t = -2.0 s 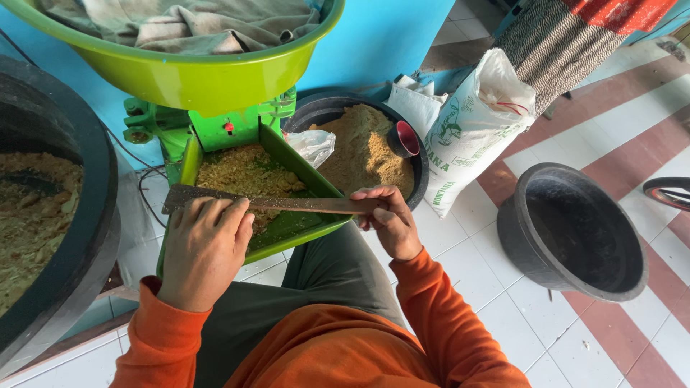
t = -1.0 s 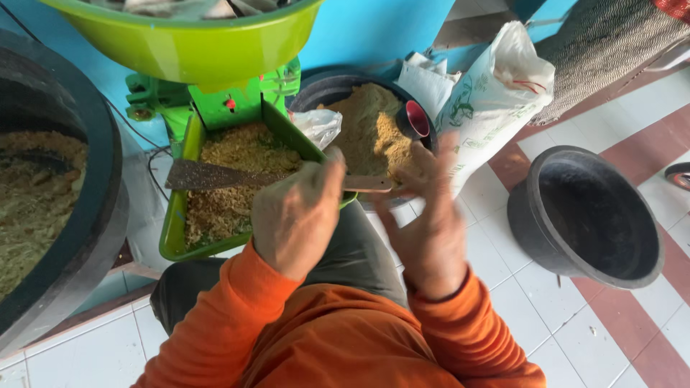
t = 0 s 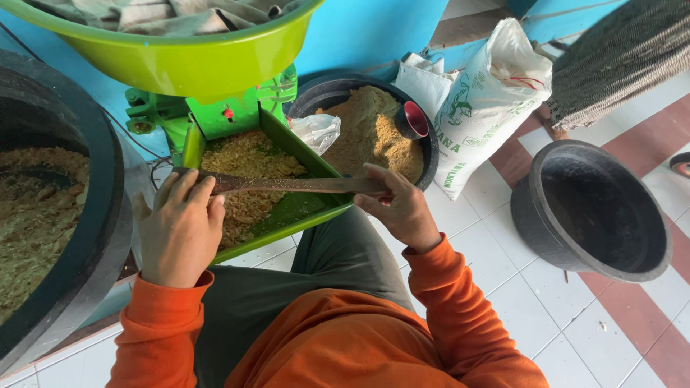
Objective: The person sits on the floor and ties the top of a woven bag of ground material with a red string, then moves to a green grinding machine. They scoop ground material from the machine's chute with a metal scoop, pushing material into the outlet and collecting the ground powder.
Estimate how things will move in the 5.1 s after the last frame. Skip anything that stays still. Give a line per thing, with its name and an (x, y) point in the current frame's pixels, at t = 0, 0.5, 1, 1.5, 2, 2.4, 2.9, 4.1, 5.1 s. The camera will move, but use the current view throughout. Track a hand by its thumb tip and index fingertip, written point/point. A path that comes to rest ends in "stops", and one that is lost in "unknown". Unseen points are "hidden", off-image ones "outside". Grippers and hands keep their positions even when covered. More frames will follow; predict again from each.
long wooden spatula: (282, 184) (326, 183) (269, 184) (281, 179) (245, 185) (251, 186) (336, 206) (272, 167) (253, 190)
left hand: (218, 201)/(209, 183) (216, 202)/(212, 187) (219, 217)/(218, 209) (213, 204)/(217, 195) (212, 215)/(208, 220) (213, 206)/(222, 198) (209, 206)/(218, 199) (215, 197)/(230, 184) (212, 222)/(210, 220)
right hand: (359, 201)/(367, 168) (417, 201)/(437, 190) (308, 209)/(324, 200) (319, 208)/(327, 200) (298, 212)/(307, 203) (280, 216)/(286, 208) (394, 227)/(417, 227) (317, 194)/(328, 187) (292, 220)/(302, 213)

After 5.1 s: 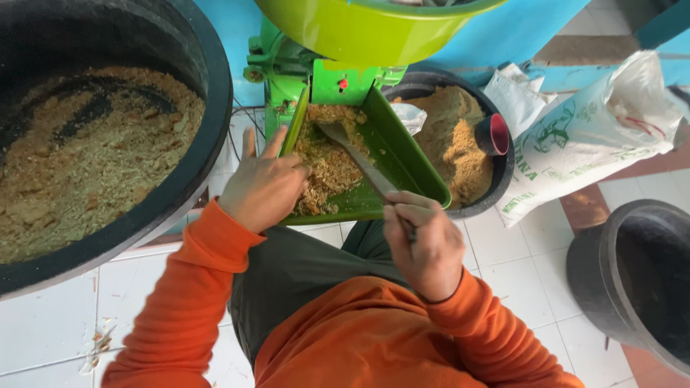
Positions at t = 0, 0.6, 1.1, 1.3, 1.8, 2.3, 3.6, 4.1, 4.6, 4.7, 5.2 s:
long wooden spatula: (367, 168) (391, 156) (399, 163) (397, 155) (381, 157) (381, 157) (376, 153) (370, 159) (359, 159) (357, 142) (393, 155)
left hand: (298, 184)/(295, 181) (310, 162)/(305, 167) (317, 167)/(323, 153) (316, 167)/(324, 152) (314, 168)/(319, 154) (314, 174)/(315, 172) (307, 166)/(299, 174) (307, 140)/(309, 141) (307, 196)/(306, 193) (313, 194)/(322, 189) (315, 150)/(315, 147)
right hand: (386, 207)/(401, 203) (415, 192)/(431, 190) (434, 198)/(456, 195) (437, 207)/(456, 205) (413, 214)/(428, 203) (421, 203)/(437, 197) (406, 196)/(413, 190) (408, 209)/(419, 200) (377, 195)/(390, 192) (376, 196)/(383, 188) (431, 202)/(442, 196)

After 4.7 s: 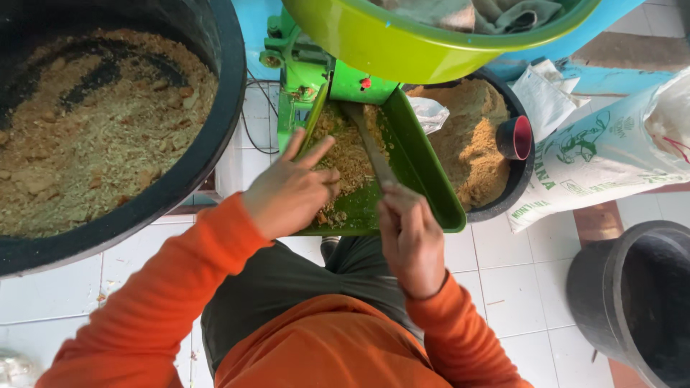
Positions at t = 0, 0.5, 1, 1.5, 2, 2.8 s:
long wooden spatula: (374, 154) (411, 171) (402, 164) (481, 208) (365, 165) (499, 245)
left hand: (322, 198)/(331, 193) (328, 147)/(329, 143) (323, 192)/(321, 181) (328, 157)/(328, 153) (295, 189)/(296, 177) (345, 172)/(346, 175)
right hand: (387, 213)/(396, 207) (444, 227)/(457, 223) (444, 217)/(456, 213) (582, 263)/(587, 253) (378, 232)/(388, 221) (568, 305)/(594, 311)

